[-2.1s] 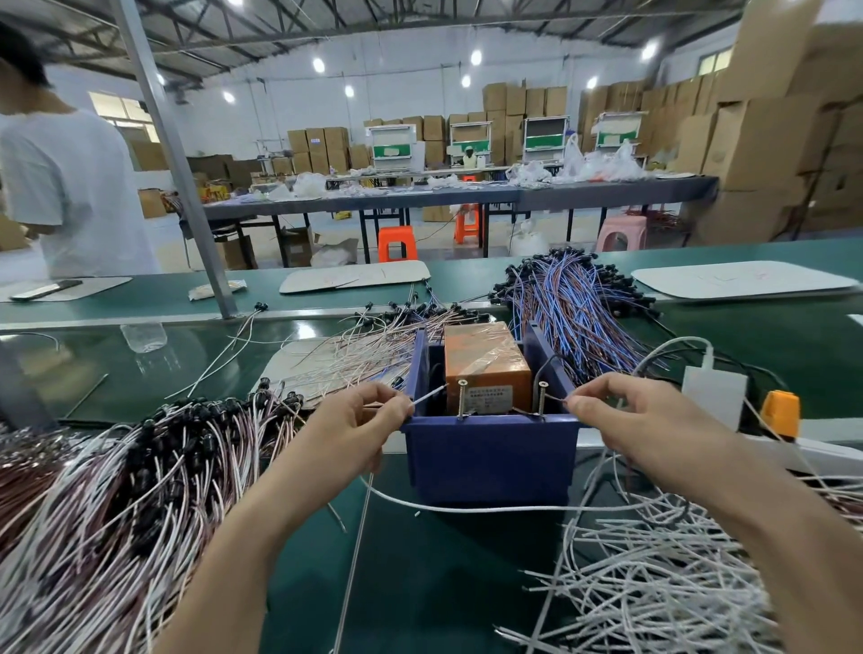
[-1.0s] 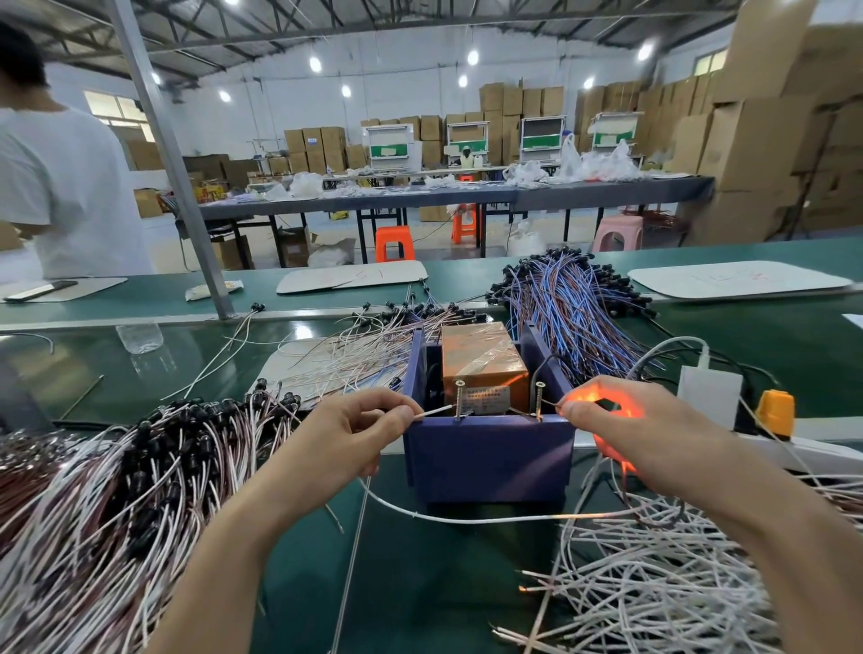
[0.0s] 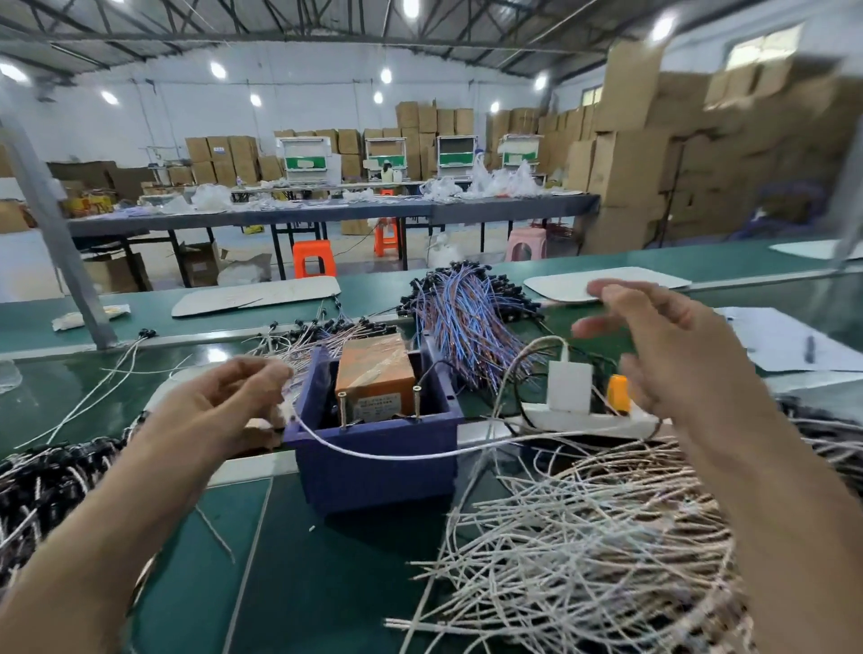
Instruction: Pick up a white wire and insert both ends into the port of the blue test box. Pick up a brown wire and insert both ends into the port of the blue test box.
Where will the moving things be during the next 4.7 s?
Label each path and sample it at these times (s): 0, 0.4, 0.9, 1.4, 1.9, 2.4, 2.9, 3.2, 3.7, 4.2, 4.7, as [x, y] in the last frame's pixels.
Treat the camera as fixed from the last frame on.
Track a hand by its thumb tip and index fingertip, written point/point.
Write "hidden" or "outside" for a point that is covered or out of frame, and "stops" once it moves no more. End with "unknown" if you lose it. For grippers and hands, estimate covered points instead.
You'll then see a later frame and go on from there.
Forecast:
white and brown wire with black indicator lamp: [499, 442] [707, 447] hidden hidden hidden hidden hidden hidden hidden hidden hidden
white and brown wire with black indicator lamp: hidden hidden hidden hidden hidden hidden hidden hidden [328, 303] [392, 398] [360, 509]
left hand: [276, 371]/[289, 373] [514, 452]/[507, 466] [474, 491]/[481, 506] [151, 464]/[164, 473] [97, 461]/[112, 411] [144, 435]/[117, 446] [103, 450]/[118, 435] [111, 438]/[110, 412] [330, 316]/[347, 274] [288, 427]/[304, 431] [325, 368]/[331, 354]
right hand: [611, 285]/[587, 291] outside outside [679, 338]/[680, 324] [382, 398]/[376, 364] [344, 358]/[340, 332] [352, 358]/[345, 329] [366, 362]/[361, 334] [328, 254]/[259, 277] [512, 296]/[503, 283] [350, 363]/[315, 398]

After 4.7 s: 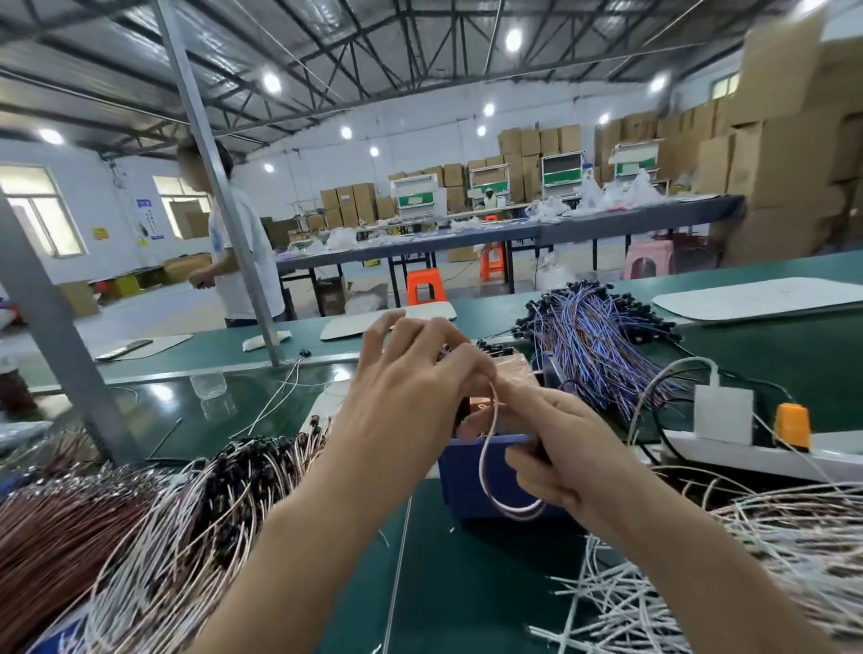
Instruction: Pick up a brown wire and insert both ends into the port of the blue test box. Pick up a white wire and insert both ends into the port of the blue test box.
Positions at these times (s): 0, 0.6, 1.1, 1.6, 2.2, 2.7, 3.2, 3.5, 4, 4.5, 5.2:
white and brown wire with black indicator lamp: [510, 510] [446, 412] [531, 429] [552, 531] [561, 538] [563, 536] [566, 536] [568, 535] [647, 431] outside hidden
left hand: [475, 382]/[479, 370] [397, 358]/[412, 363] [404, 385]/[414, 393] [446, 413]/[450, 427] [460, 415]/[468, 429] [462, 417]/[472, 429] [462, 419]/[471, 428] [462, 417]/[471, 428] [422, 369]/[428, 388] [649, 498]/[645, 516] [341, 431]/[350, 452]
right hand: [496, 378]/[465, 408] [471, 413]/[458, 437] [564, 392]/[548, 399] [577, 405]/[580, 417] [574, 419]/[574, 424] [573, 418]/[574, 428] [573, 419]/[574, 426] [573, 421]/[572, 425] [852, 295]/[816, 303] outside [634, 327]/[628, 284]

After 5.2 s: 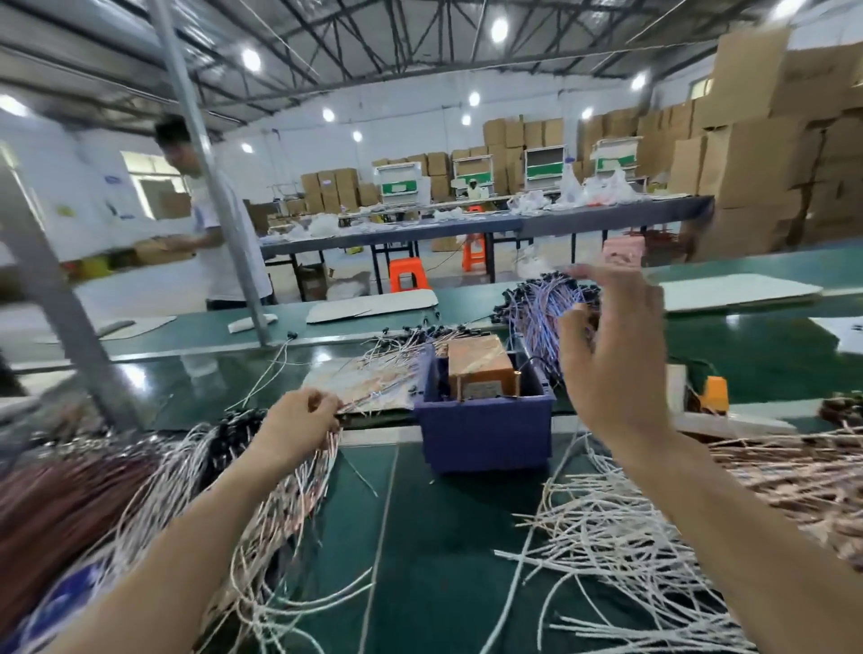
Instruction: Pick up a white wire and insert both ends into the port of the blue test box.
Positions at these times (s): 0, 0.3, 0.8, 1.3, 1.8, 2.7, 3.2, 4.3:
white and brown wire with black indicator lamp: hidden hidden hidden [291, 378] [450, 493] [454, 349] [514, 379] [533, 439]
left hand: [334, 395]/[341, 414] [309, 419]/[309, 432] [295, 422]/[301, 405] [298, 386]/[303, 401] [530, 371]/[534, 380] [431, 354]/[436, 354] [402, 359]/[419, 355] [400, 375]/[403, 381]
right hand: [576, 304]/[573, 270] [478, 333]/[475, 307] [475, 340]/[472, 316] [501, 342]/[497, 318] [544, 281]/[533, 299] [473, 348]/[466, 357] [506, 333]/[498, 334] [565, 357]/[562, 363]

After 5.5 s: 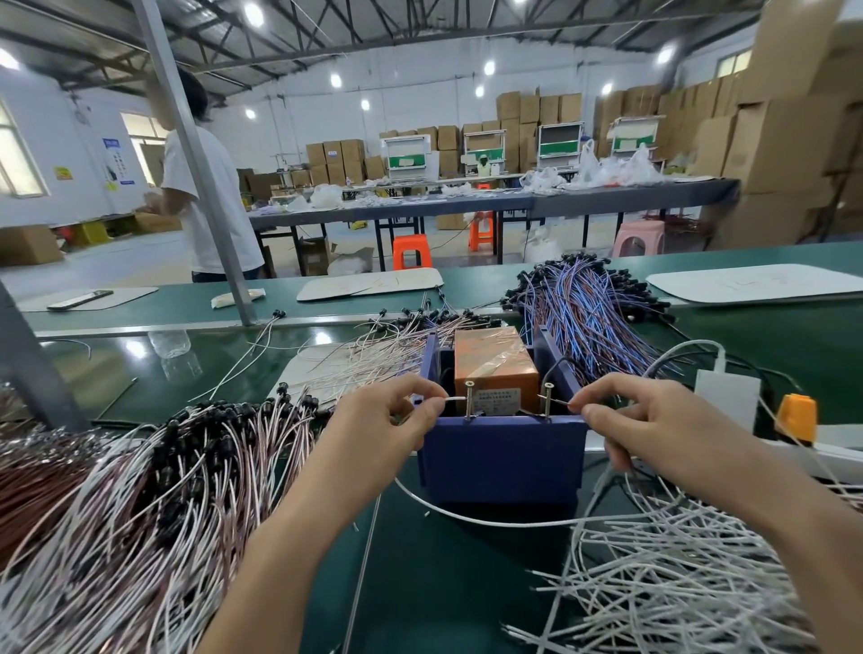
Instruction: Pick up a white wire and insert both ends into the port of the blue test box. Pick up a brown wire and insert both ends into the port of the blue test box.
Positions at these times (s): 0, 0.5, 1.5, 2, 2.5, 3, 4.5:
white and brown wire with black indicator lamp: [573, 521] [572, 521] [581, 452] [729, 441] hidden hidden hidden
left hand: [440, 398]/[447, 409] [440, 400]/[450, 407] [383, 353]/[391, 362] [490, 411]/[486, 433] [674, 522]/[652, 501] [314, 375]/[314, 387] [284, 354]/[281, 357]
right hand: [581, 405]/[571, 411] [582, 403]/[571, 405] [691, 325]/[665, 329] outside outside [633, 309]/[622, 281] [528, 320]/[511, 300]

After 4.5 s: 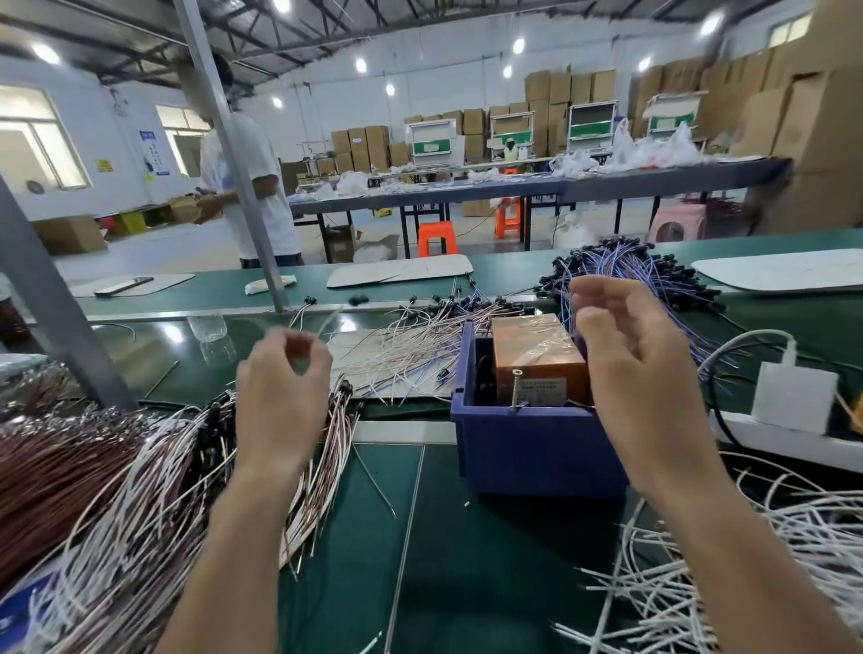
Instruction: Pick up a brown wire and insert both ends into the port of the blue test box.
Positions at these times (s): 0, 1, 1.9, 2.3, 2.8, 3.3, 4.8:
white and brown wire with black indicator lamp: hidden [629, 400] [577, 448] [606, 422] [568, 447] [611, 482] [625, 492]
left hand: [324, 339]/[321, 343] [553, 402]/[555, 418] [477, 354]/[492, 328] [405, 347]/[399, 379] [366, 320]/[369, 306] [459, 373]/[472, 370] [455, 371]/[469, 377]
right hand: [586, 306]/[567, 284] [783, 259]/[762, 275] [540, 334]/[512, 341] [575, 316]/[557, 326] [520, 361]/[514, 366] [630, 354]/[624, 370] [636, 372]/[623, 386]

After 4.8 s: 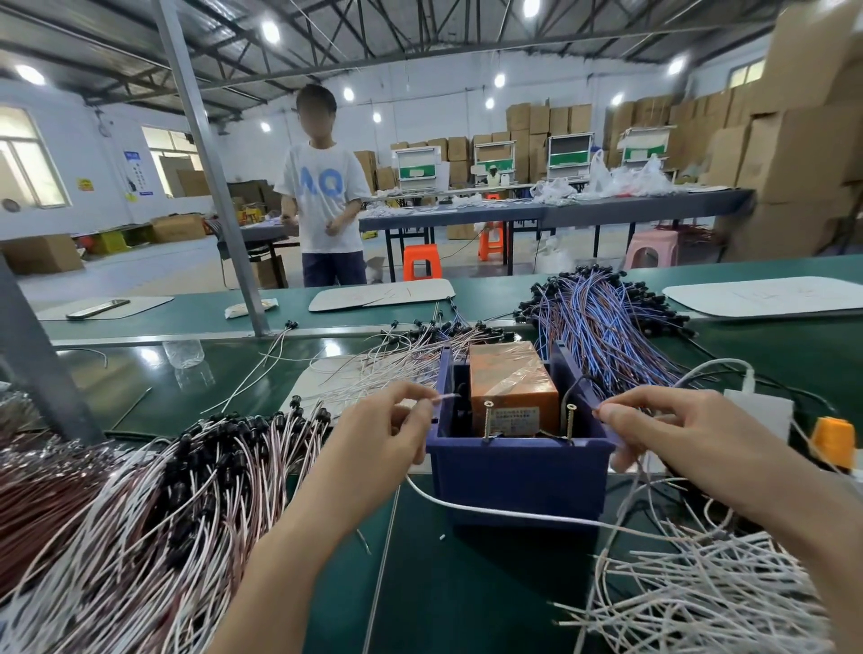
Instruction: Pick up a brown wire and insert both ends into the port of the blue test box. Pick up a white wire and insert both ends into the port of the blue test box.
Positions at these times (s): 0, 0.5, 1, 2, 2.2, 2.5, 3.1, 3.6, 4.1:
white and brown wire with black indicator lamp: [593, 523] [680, 429] hidden hidden hidden hidden hidden hidden hidden
white and brown wire with black indicator lamp: hidden hidden hidden hidden hidden hidden [303, 377] [511, 592] [546, 589]
left hand: [429, 401]/[442, 407] [432, 410]/[442, 414] [672, 527]/[673, 528] [276, 460]/[275, 457] [304, 449]/[306, 431] [313, 440]/[311, 450] [293, 404]/[295, 386] [408, 623]/[430, 598] [473, 486]/[512, 461]
right hand: [601, 403]/[590, 415] outside outside [409, 588]/[390, 592] [410, 575]/[392, 593] [418, 569]/[397, 584] [401, 499]/[380, 513] [635, 410]/[615, 404] [548, 495]/[483, 512]

